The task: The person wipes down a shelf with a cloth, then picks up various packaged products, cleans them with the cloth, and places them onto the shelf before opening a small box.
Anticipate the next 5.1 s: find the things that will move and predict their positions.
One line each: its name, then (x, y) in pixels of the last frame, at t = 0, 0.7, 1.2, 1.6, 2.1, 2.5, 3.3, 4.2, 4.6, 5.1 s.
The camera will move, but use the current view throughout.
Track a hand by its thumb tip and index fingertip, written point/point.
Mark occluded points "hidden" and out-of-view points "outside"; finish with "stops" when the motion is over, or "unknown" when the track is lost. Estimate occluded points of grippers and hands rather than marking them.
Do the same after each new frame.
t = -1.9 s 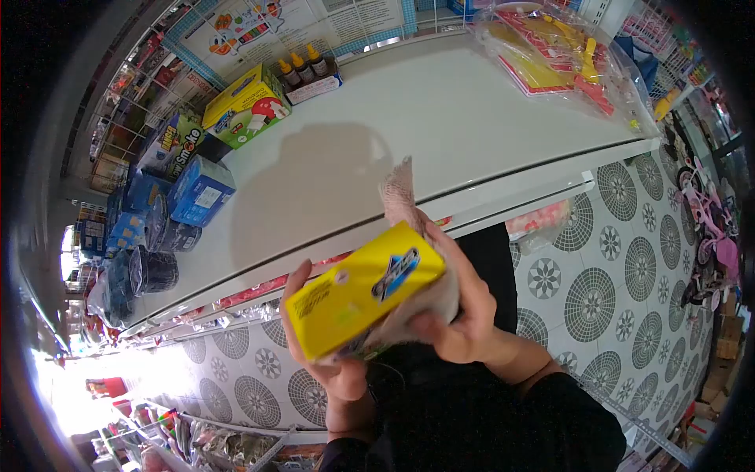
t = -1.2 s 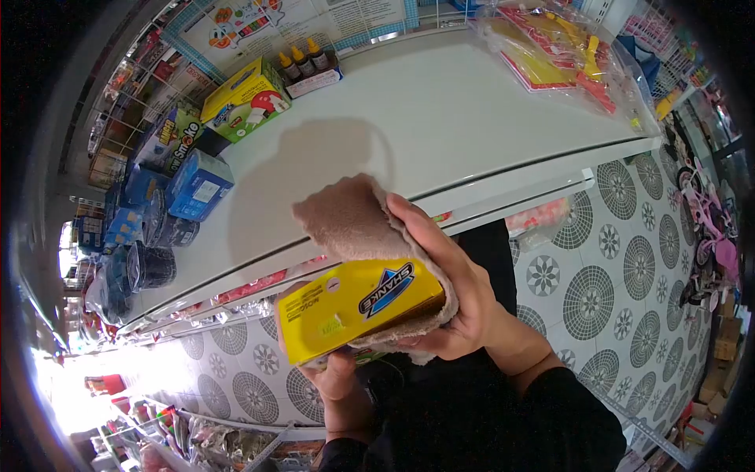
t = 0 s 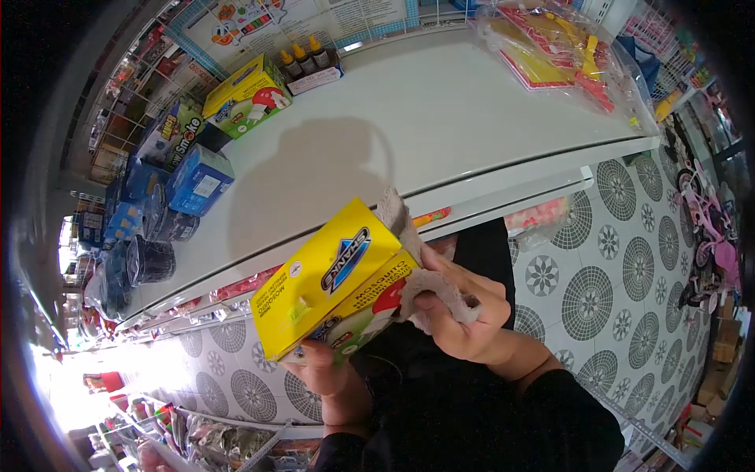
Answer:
beige cleaning cloth: (427, 286) (402, 288) (382, 289) (370, 297) (431, 345) (414, 243) (453, 291) (437, 221) (408, 348) (373, 250)
yellow and green mosquito repellent box: (336, 287) (345, 289) (346, 307) (333, 274) (366, 298) (367, 330) (436, 354) (390, 290) (346, 282) (384, 319)
left hand: (314, 343)/(282, 288) (279, 313)/(309, 242) (364, 319)/(347, 245) (318, 294)/(308, 241) (345, 316)/(333, 249) (311, 356)/(340, 267) (416, 378)/(427, 310) (388, 349)/(347, 278) (382, 331)/(327, 280) (387, 375)/(349, 291)
right hand: (411, 307)/(424, 247) (398, 334)/(397, 272) (404, 363)/(381, 292) (402, 373)/(374, 311) (442, 319)/(415, 248) (413, 337)/(397, 243) (508, 326)/(434, 269) (425, 321)/(449, 235) (406, 318)/(405, 256) (428, 369)/(409, 257)

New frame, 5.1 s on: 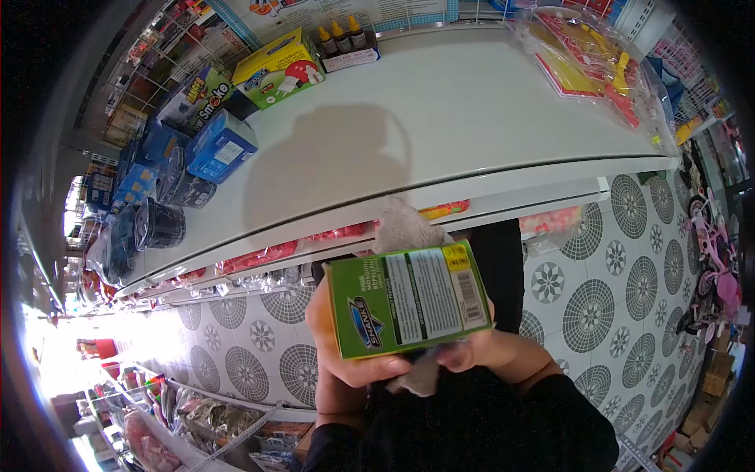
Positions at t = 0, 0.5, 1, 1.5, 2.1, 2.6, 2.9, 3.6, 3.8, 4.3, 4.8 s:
beige cleaning cloth: (403, 230) (401, 253) (431, 258) (358, 272) (537, 153) (534, 151) (536, 144) (534, 143) (535, 143) (536, 147) (395, 269)
yellow and green mosquito repellent box: (407, 301) (343, 327) (349, 256) (230, 181) (218, 178) stops
yellow and green mosquito repellent box: (278, 70) (278, 70) (278, 70) (278, 70) (278, 70) (278, 70) (278, 70) (278, 70) (316, 54) (373, 65) (445, 180)
small tray of yellow-capped bottles: (346, 45) (346, 45) (346, 45) (346, 45) (346, 45) (358, 43) (419, 35) (485, 38) stops
left hand: (406, 359)/(372, 270) (337, 217)/(362, 213) (381, 309)/(268, 208) (232, 200)/(184, 202) (273, 131)/(232, 97) (383, 69)/(379, 47) (442, 61)/(442, 38) (352, 39)/(342, 14) (294, 66)/(289, 36) (337, 106)/(306, 56) (445, 255)/(382, 203)
right hand: (449, 356)/(437, 242) (417, 362)/(388, 262) (427, 300)/(437, 229) (379, 296)/(362, 260) (541, 92)/(539, 70) (531, 97)/(529, 80) (543, 95)/(541, 77) (551, 92)/(549, 79) (549, 92)/(548, 79) (553, 91)/(554, 76) (435, 292)/(409, 268)

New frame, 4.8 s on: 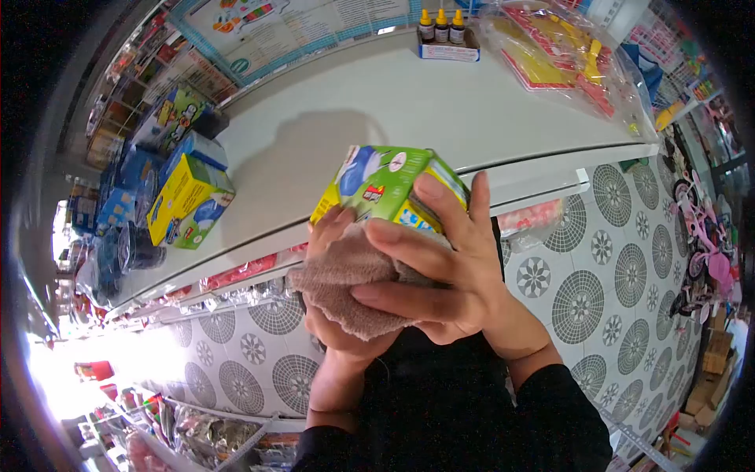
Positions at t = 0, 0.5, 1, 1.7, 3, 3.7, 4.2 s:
beige cleaning cloth: (352, 283) (413, 241) (328, 336) (391, 293) (442, 358) (471, 350) (429, 315)
yellow and green mosquito repellent box: (395, 191) (343, 243) (323, 272) (346, 308) (359, 336) (389, 317) (418, 347)
left hand: (406, 265)/(337, 218) (351, 280)/(303, 246) (259, 312)/(293, 267) (374, 369)/(316, 264) (273, 381)/(351, 297) (334, 319)/(315, 263) (414, 380)/(375, 273)
right hand: (396, 304)/(364, 282) (422, 289)/(409, 242) (351, 352)/(328, 331) (388, 322)/(374, 270) (444, 355)/(399, 260) (444, 370)/(433, 305) (434, 318)/(394, 248)

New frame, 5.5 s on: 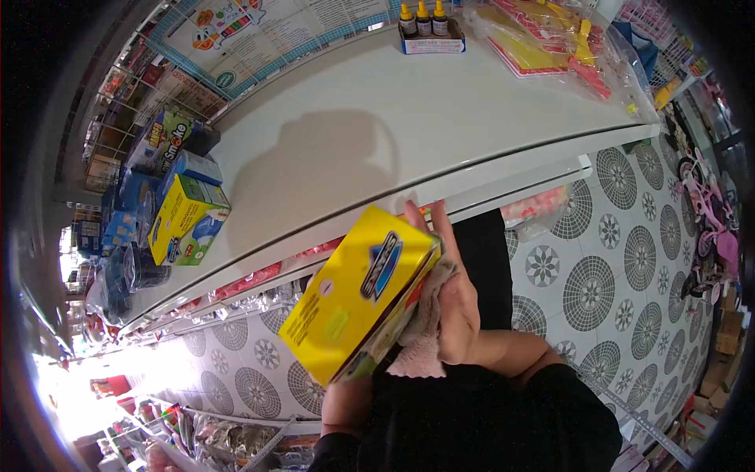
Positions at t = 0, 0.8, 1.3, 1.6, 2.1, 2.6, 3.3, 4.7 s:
beige cleaning cloth: (425, 324) (434, 226) (457, 113) (460, 136) (507, 124) (516, 118) (522, 122) (523, 118)
yellow and green mosquito repellent box: (360, 295) (301, 282) (264, 277) (241, 273) (316, 39) (392, 7) (401, 9) (421, 5)
small tray of yellow-capped bottles: (429, 31) (429, 31) (415, 30) (412, 58) (427, 68) (427, 68) (427, 68) (395, 61)
left hand: (320, 300)/(338, 235) (301, 320)/(238, 288) unknown
right hand: (455, 280)/(435, 209) (442, 191)/(432, 153) (418, 58)/(415, 37) (430, 87)/(421, 66) (487, 73)/(483, 62) (504, 61)/(496, 54) (510, 60)/(501, 51) (516, 61)/(509, 48)

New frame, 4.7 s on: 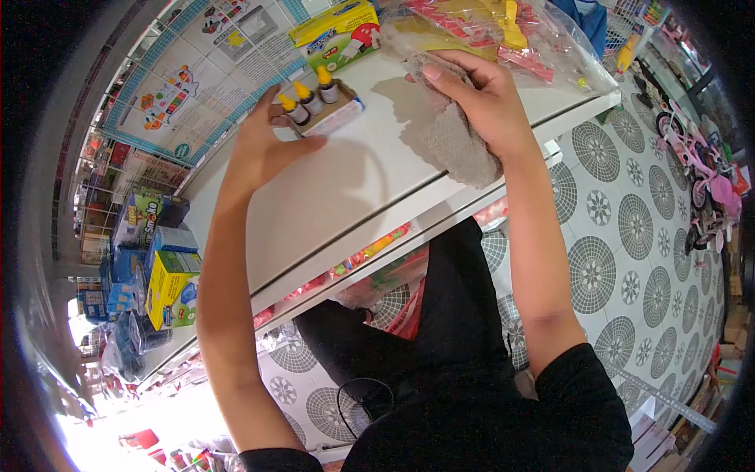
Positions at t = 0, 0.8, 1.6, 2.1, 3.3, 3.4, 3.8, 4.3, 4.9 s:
yellow and green mosquito repellent box: (172, 290) (172, 290) (172, 290) (172, 292) (208, 190) (213, 183) (232, 81) (303, 15) (333, 5)
small tray of yellow-capped bottles: (319, 106) (284, 85) stops
left hand: (321, 142)/(274, 89) (286, 106)/(251, 85) (175, 312)/(137, 313) (191, 321)/(162, 322) (203, 215)/(164, 201) (208, 205)/(170, 188) (218, 97)/(180, 82) (275, 1)/outside outside

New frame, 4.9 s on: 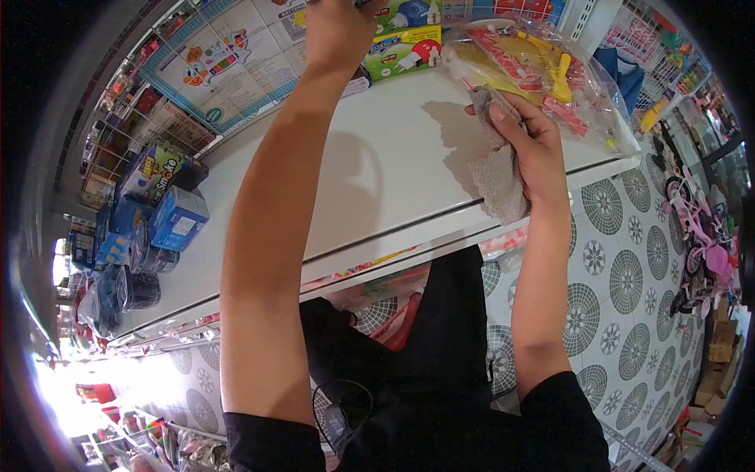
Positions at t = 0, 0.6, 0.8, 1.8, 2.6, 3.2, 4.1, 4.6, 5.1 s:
beige cleaning cloth: (498, 171) (501, 169) (499, 170) (499, 170) (499, 172) (427, 197) (348, 268) (316, 301) (337, 304)
yellow and green mosquito repellent box: (407, 14) (391, 9) stops
blue product box: (178, 218) (178, 218) (177, 214) (281, 148) (345, 166) (337, 186) (294, 215) (273, 230) (290, 262)
left hand: outside (230, 178)/(194, 148) (184, 226)/(155, 197) (261, 158)/(273, 124) (346, 188)/(328, 131) (340, 199)/(314, 157) (274, 183)/(287, 165) (239, 204)/(273, 175) (244, 238)/(288, 178)
right hand: (494, 110)/(483, 93) (499, 110)/(489, 95) (495, 110)/(490, 94) (495, 109)/(486, 95) (498, 110)/(489, 95) (435, 129)/(447, 107) (324, 187)/(331, 145) (297, 216)/(295, 158) (328, 200)/(292, 161)

